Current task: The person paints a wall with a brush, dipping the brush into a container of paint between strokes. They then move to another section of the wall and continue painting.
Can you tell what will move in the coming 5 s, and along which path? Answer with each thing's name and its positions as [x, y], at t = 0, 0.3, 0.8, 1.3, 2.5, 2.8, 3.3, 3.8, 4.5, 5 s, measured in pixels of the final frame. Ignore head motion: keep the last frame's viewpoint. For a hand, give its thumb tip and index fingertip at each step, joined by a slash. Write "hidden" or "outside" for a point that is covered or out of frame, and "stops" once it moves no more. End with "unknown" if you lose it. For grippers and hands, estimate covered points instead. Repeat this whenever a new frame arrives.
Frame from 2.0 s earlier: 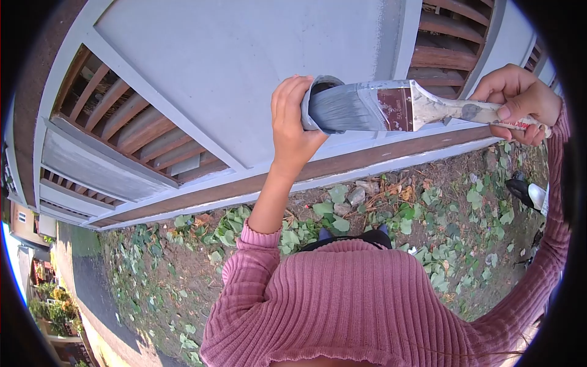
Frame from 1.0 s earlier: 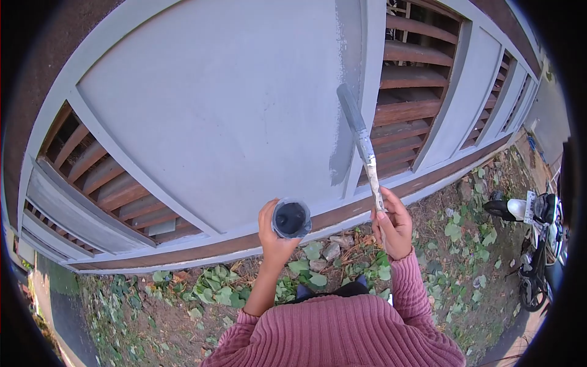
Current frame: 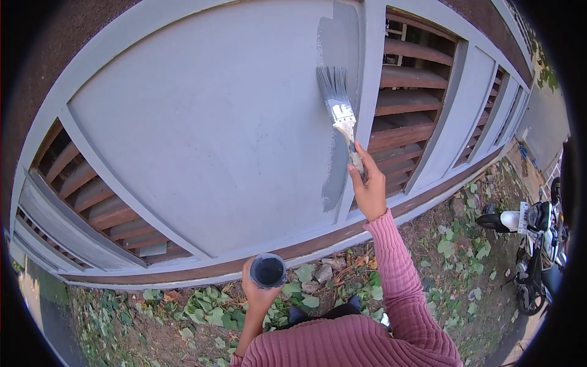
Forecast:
wide paintbrush with pale handle: [344, 122] [336, 168] [332, 213] [329, 228] [334, 229] [340, 230] [336, 225] [329, 236] [335, 233] [340, 203]
plastic cup of gray paint: [268, 272] [274, 271] [270, 276] [268, 284] [264, 282] [262, 282] stops
left hand: [284, 278]/[262, 259] [290, 279]/[267, 257] [287, 284]/[264, 264] [285, 290]/[261, 272] unknown
right hand: [351, 167]/[357, 143] [343, 206]/[348, 185] [334, 242]/[339, 225] [332, 251]/[335, 236] [336, 252]/[340, 239] [340, 257]/[346, 244] [334, 248]/[339, 237] [327, 255]/[332, 246] [340, 251]/[343, 240] [345, 232]/[350, 216]

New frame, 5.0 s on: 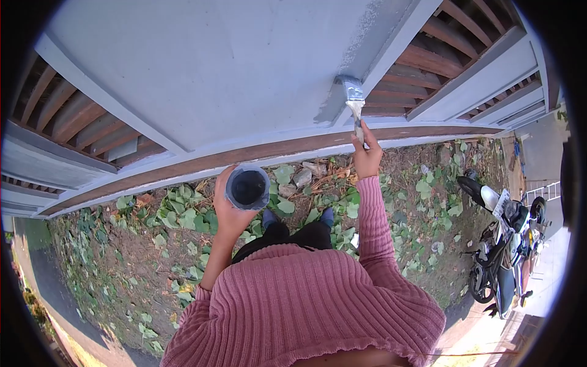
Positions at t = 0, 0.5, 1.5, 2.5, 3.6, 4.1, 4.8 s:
wide paintbrush with pale handle: [355, 103] [395, 38] [373, 42] [322, 148] [367, 80] outside [342, 102]
plastic cup of gray paint: [248, 187] [257, 179] [244, 182] [249, 184] [253, 178] [257, 186] [259, 181]
left hand: [263, 197]/[239, 170] [274, 190]/[251, 160] [261, 192]/[237, 165] [266, 193]/[243, 168] [268, 190]/[247, 161] [272, 197]/[251, 169] [274, 193]/[253, 165]
right hand: [354, 137]/[362, 120] [387, 85]/[400, 64] [365, 86]/[378, 66] [324, 170]/[329, 159] [358, 116]/[371, 100] [408, 45]/[425, 26] [341, 136]/[348, 118]

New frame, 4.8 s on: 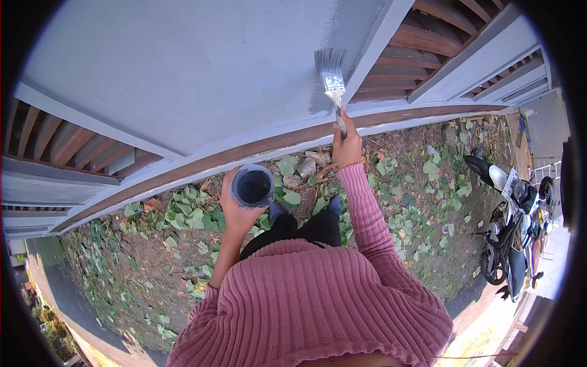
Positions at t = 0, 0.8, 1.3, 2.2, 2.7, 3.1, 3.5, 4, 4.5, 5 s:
wide paintbrush with pale handle: [335, 93] [324, 133] [323, 123] [377, 19] outside hidden hidden hidden [361, 31] [320, 154]
plastic cup of gray paint: [252, 186] [253, 183] [239, 184] [247, 183] [239, 186] [242, 191] [239, 197] [241, 192] [242, 187] [214, 178]
left hand: [269, 196]/[245, 170] [271, 192]/[247, 169] [258, 193]/[231, 169] [264, 196]/[236, 165] [257, 199]/[228, 169] [255, 200]/[228, 176] [257, 208]/[225, 181] unknown
right hand: [336, 128]/[342, 109] [330, 154]/[332, 141] [329, 145]/[332, 131] [373, 74]/[385, 50] outside unknown

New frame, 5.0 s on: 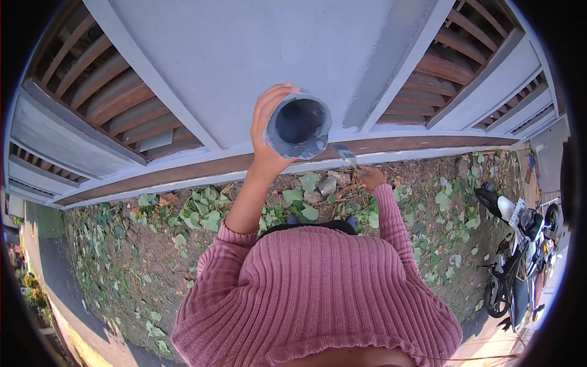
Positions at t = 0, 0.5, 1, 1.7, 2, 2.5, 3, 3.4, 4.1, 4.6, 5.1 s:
wide paintbrush with pale handle: [350, 161] [387, 166] [463, 135] [410, 112] [364, 69] [349, 89] [383, 105] [393, 102] [366, 125] [380, 116] [386, 126]
plastic cup of gray paint: [298, 125] [292, 97] [294, 72] [278, 68] [307, 80] [322, 102] [347, 116] [340, 110] [341, 127] [319, 121] [289, 110]
left hand: [318, 128]/[292, 91] [309, 92]/[285, 64] [307, 57]/[282, 26] [300, 78]/[261, 40] [323, 78]/[297, 41] [333, 98]/[318, 65] [358, 118]/[350, 83] [350, 122]/[341, 83] [347, 134]/[341, 99] [334, 133]/[318, 96] [308, 121]/[281, 89]
right hand: [359, 174]/[358, 162] [408, 199]/[405, 178] [491, 197]/[496, 160] [478, 162]/[461, 124] [473, 160]/[453, 121] [423, 118]/[400, 81] [464, 104]/[439, 84] [469, 103]/[448, 94] [431, 136]/[414, 114] [450, 128]/[428, 108] [430, 159]/[418, 130]

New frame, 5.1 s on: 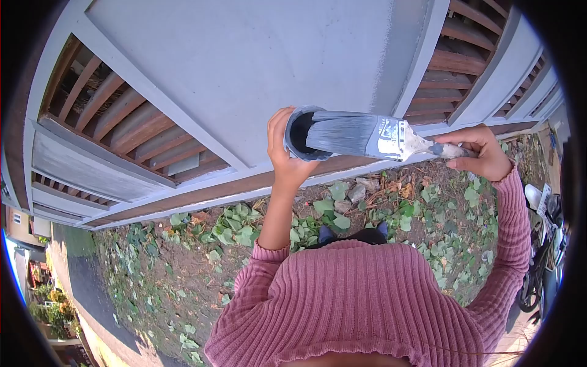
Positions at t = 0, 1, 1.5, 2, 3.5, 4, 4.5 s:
wide paintbrush with pale handle: [404, 139] [384, 18] [370, 129] [386, 89] [386, 52] [376, 104] [371, 164]
plastic cup of gray paint: [308, 134] [275, 174] [295, 167] [293, 174] [285, 177] [290, 176] [307, 172]
left hand: [327, 142]/[298, 114] [295, 178]/[270, 164] [313, 175]/[287, 156] [309, 183]/[284, 162] [302, 185]/[277, 167] [309, 184]/[284, 166] [323, 184]/[299, 160]
right hand: [449, 168]/[435, 141] [402, 59]/[386, 49] [380, 153]/[373, 153] [399, 112]/[392, 116] [398, 87]/[389, 82] [383, 132]/[378, 127] [377, 180]/[376, 184]

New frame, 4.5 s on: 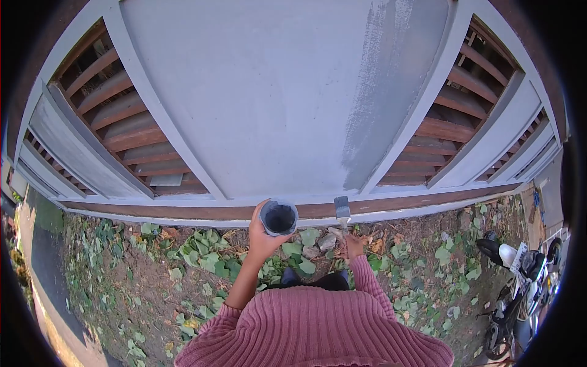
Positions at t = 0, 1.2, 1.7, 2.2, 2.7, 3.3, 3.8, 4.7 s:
wide paintbrush with pale handle: [343, 218] [387, 227] [394, 225] [397, 218] [416, 202] [415, 200] [424, 193] [474, 200]
plastic cup of gray paint: [279, 217] [359, 129] [355, 199] [364, 228] [380, 230] [375, 228] [376, 211] [405, 192]
left hand: [291, 231]/[274, 205] [366, 146]/[353, 114] [367, 209]/[348, 186] [374, 242]/[357, 218] [388, 239]/[374, 217] [389, 241]/[369, 217] [386, 222]/[364, 198] [411, 195]/[402, 173]
right hand: [346, 234]/[345, 237] [390, 244]/[391, 250] [406, 244]/[402, 242] [421, 240]/[410, 226] [440, 235]/[430, 216] [438, 234]/[429, 215] [444, 230]/[435, 210] [487, 237]/[482, 214]

